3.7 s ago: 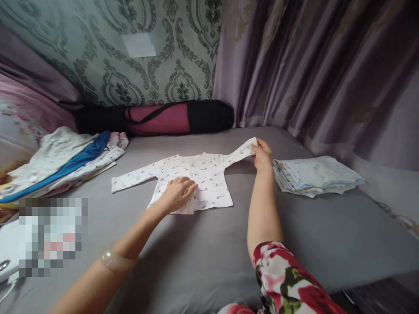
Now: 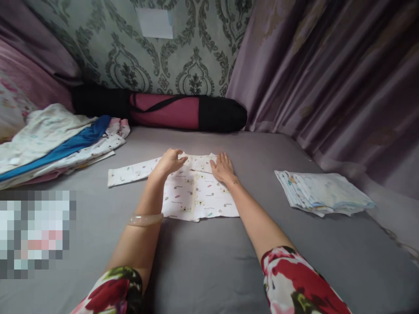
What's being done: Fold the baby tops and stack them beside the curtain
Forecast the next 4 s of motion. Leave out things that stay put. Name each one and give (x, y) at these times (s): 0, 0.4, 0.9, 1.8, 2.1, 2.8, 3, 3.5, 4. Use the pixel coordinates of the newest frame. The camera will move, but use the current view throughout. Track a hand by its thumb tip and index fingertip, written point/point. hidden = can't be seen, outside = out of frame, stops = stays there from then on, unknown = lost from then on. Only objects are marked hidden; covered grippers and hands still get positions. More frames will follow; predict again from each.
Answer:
left hand: (187, 157)/(185, 154) (174, 153)/(173, 153) (167, 152)/(166, 154) (122, 164)/(119, 163) (124, 172)/(116, 172) (116, 138)/(113, 140) (128, 132)/(126, 134) (165, 134)/(164, 136) (168, 152)/(174, 151)
right hand: (211, 160)/(219, 153) (203, 159)/(206, 151) (189, 163)/(192, 153) (175, 162)/(181, 153) (162, 164)/(168, 155) (160, 173)/(167, 156) (160, 174)/(165, 155) (184, 150)/(180, 152) (196, 155)/(192, 157)

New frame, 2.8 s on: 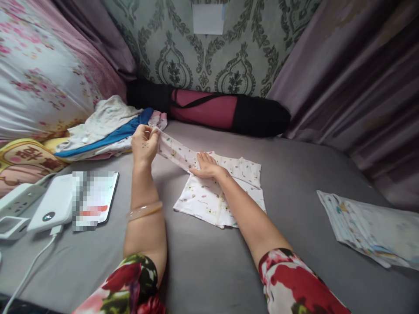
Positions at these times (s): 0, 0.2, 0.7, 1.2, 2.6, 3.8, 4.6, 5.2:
left hand: (159, 132)/(156, 133) (171, 127)/(169, 129) (204, 133)/(202, 135) (201, 151)/(205, 150) (200, 157)/(201, 155) (222, 166)/(214, 156) (221, 166)/(215, 156) (213, 185)/(214, 175)
right hand: (190, 170)/(197, 154) (189, 171)/(196, 153) (216, 151)/(211, 152) (227, 158)/(222, 159) (244, 166)/(239, 161) (228, 166)/(233, 158) (225, 166)/(225, 158) (234, 195)/(234, 179)

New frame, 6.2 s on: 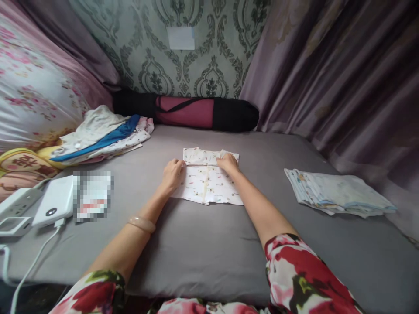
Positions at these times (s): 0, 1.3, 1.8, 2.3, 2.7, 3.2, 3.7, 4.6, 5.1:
white patterned baby top: (208, 175) (209, 174) (209, 174) (209, 174) (209, 174) (209, 174) (209, 174) (209, 175) (211, 165)
left hand: (182, 167)/(186, 165) (187, 172)/(187, 165) (190, 173)/(190, 164) (193, 176)/(192, 165) (198, 185)/(198, 173) (202, 203)/(204, 189) (171, 197)/(180, 195) (172, 191)/(181, 187) (182, 160)/(181, 160)
right hand: (219, 159)/(221, 160) (184, 158)/(183, 151) (196, 154)/(199, 146) (220, 160)/(223, 152) (211, 179)/(214, 167) (203, 203)/(203, 188) (249, 206)/(240, 203) (245, 198)/(239, 199) (244, 169)/(242, 167)

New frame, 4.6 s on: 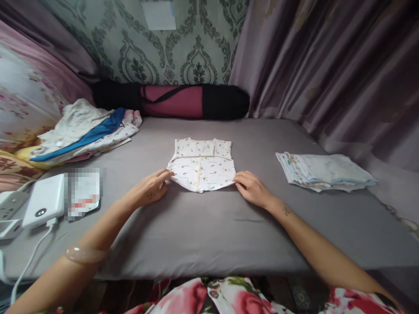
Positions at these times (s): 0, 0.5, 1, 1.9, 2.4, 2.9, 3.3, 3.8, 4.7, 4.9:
white patterned baby top: (202, 164) (203, 154) (203, 146) stops
left hand: (166, 183)/(174, 178) (172, 151)/(172, 151) (177, 135)/(178, 134) (178, 139)/(176, 137) (201, 151)/(199, 143) (198, 147)/(196, 141) (195, 147)/(190, 139) (191, 147)/(183, 141) (206, 144)/(199, 137) (210, 146)/(202, 139)
right hand: (237, 183)/(232, 184) (235, 155)/(233, 154) (230, 136)/(230, 135) (231, 140)/(230, 138) (205, 152)/(202, 142) (200, 147)/(200, 141) (204, 147)/(205, 140) (213, 147)/(215, 140) (214, 141)/(217, 134) (217, 141)/(221, 134)

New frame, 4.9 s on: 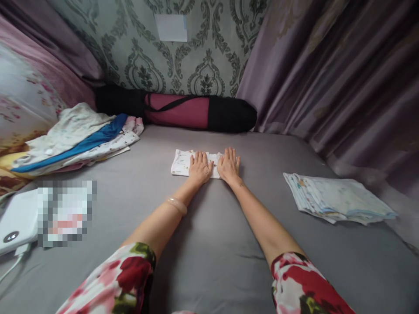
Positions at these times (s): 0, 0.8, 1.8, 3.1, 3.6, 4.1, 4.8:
white patterned baby top: (205, 164) (205, 164) (215, 165) (211, 195) stops
left hand: (213, 162)/(205, 153) (187, 155)/(189, 151) (181, 160)/(186, 158) (208, 197)/(208, 181) (203, 195)/(203, 180) (194, 191)/(192, 177) (171, 178)/(176, 171)
right hand: (222, 158)/(226, 149) (224, 159)/(223, 154) (251, 170)/(246, 168) (212, 195)/(210, 180) (219, 194)/(218, 179) (230, 192)/(232, 178) (207, 190)/(209, 175)

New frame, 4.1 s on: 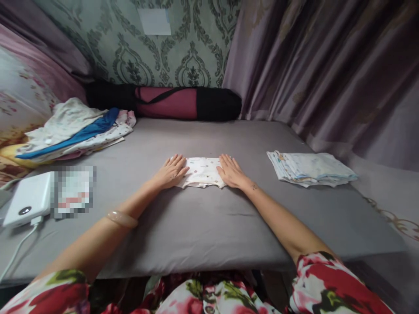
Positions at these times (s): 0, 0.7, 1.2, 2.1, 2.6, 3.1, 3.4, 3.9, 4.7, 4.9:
white patterned baby top: (202, 172) (200, 170) (199, 170) (201, 171) (201, 171) (201, 171) (201, 171) (199, 172) (211, 167) (244, 161)
left hand: (187, 169)/(185, 159) (165, 158)/(170, 153) (160, 156)/(167, 154) (178, 163)/(177, 155) (201, 175)/(200, 162) (202, 175)/(199, 162) (185, 161)/(184, 156) (178, 169)/(170, 172) (200, 150)/(191, 152) (230, 146)/(221, 147)
right hand: (219, 168)/(221, 158) (198, 166)/(200, 156) (184, 166)/(187, 157) (196, 167)/(198, 155) (204, 171)/(207, 159) (204, 171)/(207, 160) (226, 158)/(226, 152) (231, 170)/(233, 170) (239, 167)/(240, 168) (271, 164)/(271, 165)

